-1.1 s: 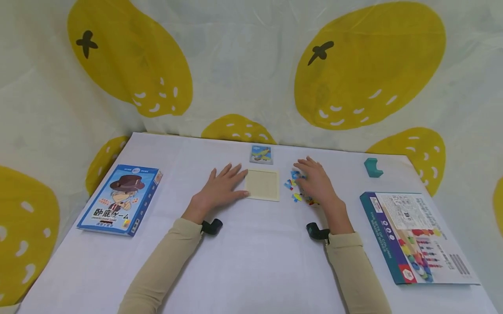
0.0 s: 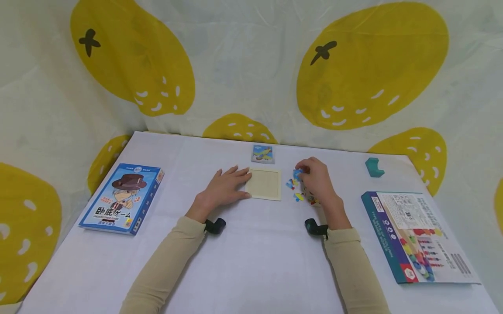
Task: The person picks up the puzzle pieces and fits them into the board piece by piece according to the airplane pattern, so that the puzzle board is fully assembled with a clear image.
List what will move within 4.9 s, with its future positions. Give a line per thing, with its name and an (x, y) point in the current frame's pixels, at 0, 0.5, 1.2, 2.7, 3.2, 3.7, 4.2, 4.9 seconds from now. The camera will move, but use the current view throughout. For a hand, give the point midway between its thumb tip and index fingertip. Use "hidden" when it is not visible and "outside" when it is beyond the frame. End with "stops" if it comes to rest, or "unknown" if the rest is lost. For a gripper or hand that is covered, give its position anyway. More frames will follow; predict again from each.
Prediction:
blue corner puzzle piece with cloud: (297, 174) (280, 170) (260, 175) (255, 175) stops
right hand: (304, 171) (288, 166) (268, 171) (266, 170) (276, 169) (294, 164) (320, 165) (320, 171)

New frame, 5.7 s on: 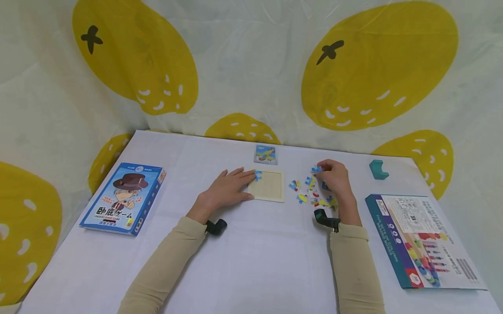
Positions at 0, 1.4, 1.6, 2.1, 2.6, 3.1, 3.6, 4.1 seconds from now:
sky-blue edge puzzle piece: (317, 170) (274, 172) (270, 172) (265, 174) stops
right hand: (324, 170) (281, 171) (278, 170) (274, 171) (273, 173) (274, 173) (276, 173) (293, 168)

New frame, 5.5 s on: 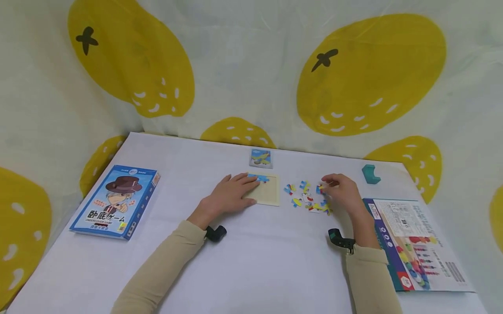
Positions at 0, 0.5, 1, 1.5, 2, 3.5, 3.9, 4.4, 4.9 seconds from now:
blue corner puzzle piece with red and yellow: (321, 188) (321, 189) (323, 188) (316, 184) (307, 184) (273, 180) stops
right hand: (328, 185) (324, 189) (327, 189) (322, 183) (315, 184) (280, 178) (277, 177) stops

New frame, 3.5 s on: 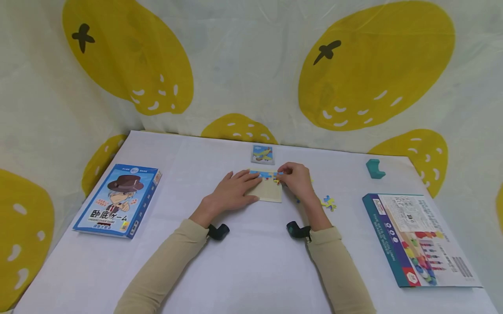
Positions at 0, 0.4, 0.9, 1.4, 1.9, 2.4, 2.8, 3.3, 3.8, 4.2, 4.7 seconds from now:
right hand: (282, 174) (280, 173) (278, 174) (278, 174) (280, 176) (289, 172) (301, 171) (310, 173) (314, 175) (313, 179) (313, 179)

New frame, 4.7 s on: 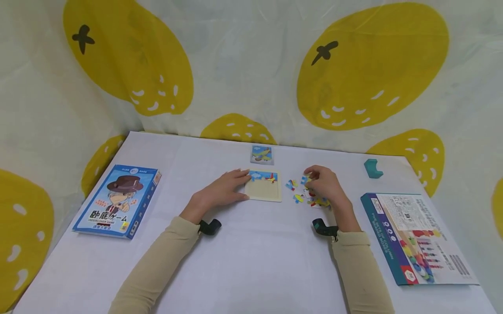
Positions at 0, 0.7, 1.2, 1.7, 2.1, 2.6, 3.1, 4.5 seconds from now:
blue edge puzzle piece with yellow stripe: (306, 181) (306, 180) (291, 180) (267, 183) (266, 187) (256, 185) stops
right hand: (312, 179) (312, 178) (297, 176) (275, 177) (269, 183) (263, 183) stops

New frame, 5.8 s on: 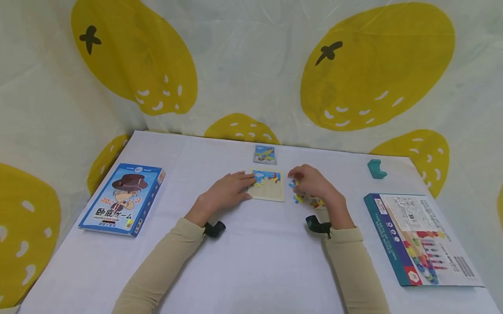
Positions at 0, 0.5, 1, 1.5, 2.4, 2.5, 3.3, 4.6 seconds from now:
right hand: (297, 183) (300, 184) (301, 185) (302, 183) (307, 180) (310, 180) (329, 200) (333, 196)

